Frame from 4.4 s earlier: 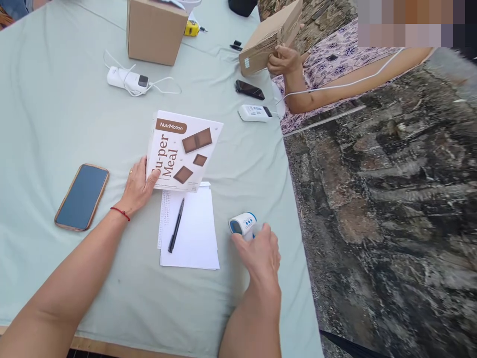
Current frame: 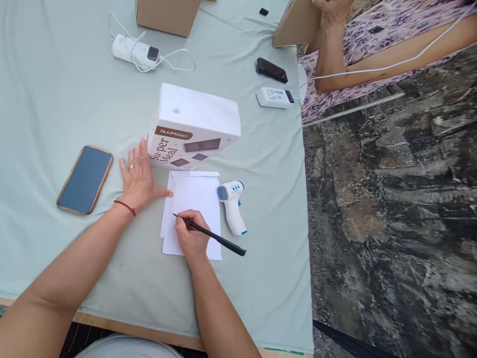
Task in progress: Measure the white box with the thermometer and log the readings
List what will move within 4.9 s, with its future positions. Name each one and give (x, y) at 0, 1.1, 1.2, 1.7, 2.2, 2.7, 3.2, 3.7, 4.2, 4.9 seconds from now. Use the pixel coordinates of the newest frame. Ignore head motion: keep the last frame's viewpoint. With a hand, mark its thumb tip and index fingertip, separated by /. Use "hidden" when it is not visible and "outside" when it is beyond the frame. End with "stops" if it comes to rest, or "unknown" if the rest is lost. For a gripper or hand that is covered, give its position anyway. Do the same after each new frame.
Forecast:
black pen: (211, 235) (203, 234) (204, 234) (204, 235) (204, 233) (207, 234) (205, 233) (207, 234) (209, 242) (186, 228)
right hand: (179, 219)/(178, 218) (176, 220)/(175, 224) (176, 220)/(175, 224) (177, 219)/(176, 223) (177, 220)/(176, 224) (179, 220)/(177, 223) (178, 221)/(177, 223) (180, 221)/(179, 223) (186, 216)/(183, 216) (220, 210)/(237, 198)

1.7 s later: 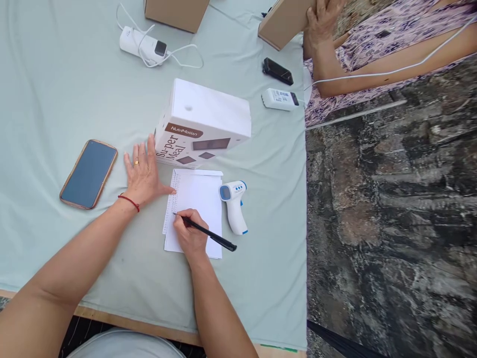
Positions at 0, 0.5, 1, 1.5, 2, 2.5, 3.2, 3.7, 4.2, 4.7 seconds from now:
white and blue infrared thermometer: (234, 204) (234, 204) (234, 204) (234, 204) (234, 204) (234, 204) (233, 200) (225, 190) (226, 185) (206, 190)
black pen: (206, 233) (207, 231) (210, 231) (208, 231) (210, 232) (212, 240) (189, 225) stops
right hand: (179, 217)/(178, 220) (179, 218)/(178, 221) (181, 218)/(179, 220) (180, 218)/(179, 221) (182, 218)/(181, 221) (188, 214)/(185, 214) (221, 209)/(238, 198) (218, 200)/(228, 192) (217, 200)/(226, 190) (197, 206)/(191, 203)

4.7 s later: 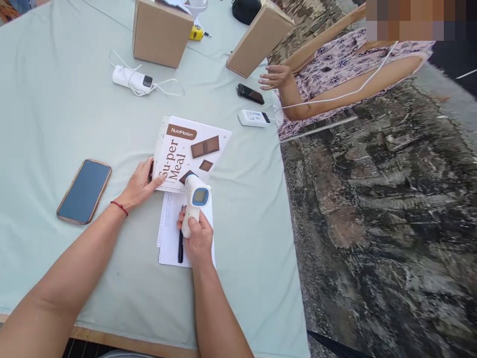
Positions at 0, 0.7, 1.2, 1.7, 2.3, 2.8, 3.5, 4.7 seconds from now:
white Super Meal box: (190, 155) (191, 156) (190, 154) (187, 152) (180, 141) (179, 142) (181, 146) (183, 145)
white and blue infrared thermometer: (195, 202) (196, 203) (195, 206) (213, 210) (224, 204) (220, 208) (220, 215) (220, 215)
black pen: (180, 239) (180, 239) (180, 239) (180, 239) (180, 239) (180, 239) (218, 240) (199, 247)
left hand: (167, 176)/(163, 163) (172, 186)/(168, 161) (173, 185)/(163, 158) (168, 181)/(154, 151) (160, 173)/(139, 141) (159, 170)/(140, 140) (160, 173)/(146, 145) (163, 174)/(151, 148)
right hand: (188, 217)/(183, 214) (191, 215)/(185, 209) (189, 219)/(185, 215) (201, 224)/(201, 221) (210, 215)/(226, 206) (207, 215)/(214, 212) (195, 224)/(191, 217) (174, 233)/(173, 236)

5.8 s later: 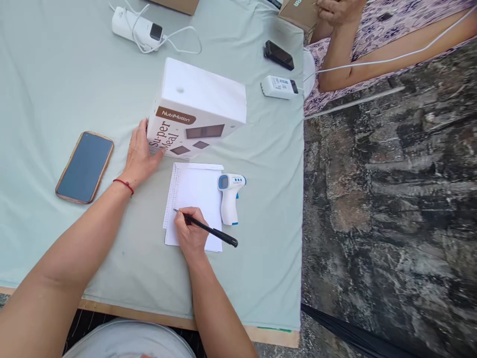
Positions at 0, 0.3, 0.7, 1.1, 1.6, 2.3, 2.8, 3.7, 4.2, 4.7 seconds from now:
white Super Meal box: (195, 114) (195, 114) (195, 114) (195, 114) (195, 114) (195, 114) (197, 117) (194, 122) (201, 130) (205, 133)
white and blue infrared thermometer: (230, 196) (230, 196) (230, 196) (230, 196) (230, 196) (230, 196) (230, 196) (226, 188) (209, 187) (209, 186)
black pen: (207, 228) (207, 228) (210, 229) (212, 230) (209, 228) (210, 229) (213, 238) (192, 223) stops
left hand: (167, 149)/(156, 119) (166, 151)/(155, 120) (168, 149)/(157, 119) (164, 152)/(156, 122) (168, 150)/(157, 121) (168, 149)/(156, 119) (170, 153)/(154, 117) (165, 139)/(152, 124) (175, 150)/(163, 129) (180, 156)/(173, 134)
right hand: (180, 215)/(179, 218) (179, 214)/(178, 217) (180, 215)/(179, 218) (183, 215)/(182, 217) (181, 214)/(181, 217) (183, 214)/(182, 218) (195, 211)/(192, 208) (216, 196)/(231, 191) (205, 199)/(192, 195) (206, 195)/(194, 191)

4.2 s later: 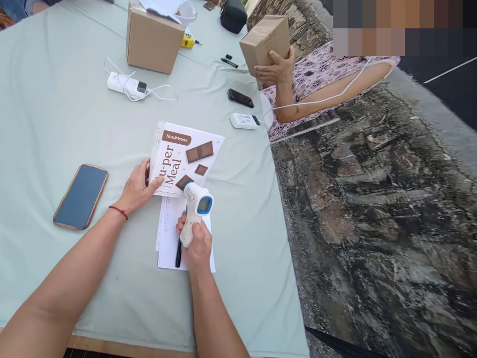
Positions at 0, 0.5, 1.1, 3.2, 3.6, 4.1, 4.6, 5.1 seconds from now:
white and blue infrared thermometer: (195, 210) (195, 208) (193, 208) (214, 222) stops
black pen: (179, 249) (179, 249) (179, 249) (184, 242) (209, 245) (203, 253) stops
left hand: (164, 178)/(153, 160) (169, 183)/(162, 164) (171, 190)/(162, 162) unknown
right hand: (193, 220)/(183, 217) (194, 217)/(184, 213) (191, 217)/(183, 215) (189, 230)/(185, 219) (192, 232)/(185, 224) (176, 239)/(178, 242) stops

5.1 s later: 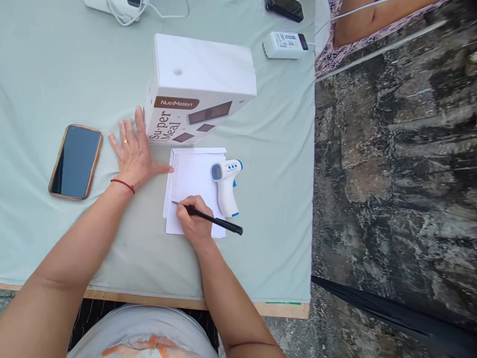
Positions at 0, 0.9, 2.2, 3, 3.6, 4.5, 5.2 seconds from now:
white Super Meal box: (198, 97) (198, 97) (198, 97) (198, 97) (199, 104) (202, 113) (203, 111)
white and blue infrared thermometer: (227, 184) (227, 184) (227, 184) (227, 184) (227, 184) (201, 173) (198, 173)
black pen: (209, 218) (210, 218) (211, 218) (219, 221) (183, 209) stops
left hand: (176, 169)/(141, 109) (176, 166)/(142, 110) (175, 165)/(141, 111) (173, 155)/(138, 101) unknown
right hand: (182, 206)/(183, 210) (183, 206)/(184, 210) (185, 205)/(186, 210) (190, 202)/(190, 206) (203, 193)/(191, 183) (201, 183)/(187, 182) (196, 185)/(184, 187)

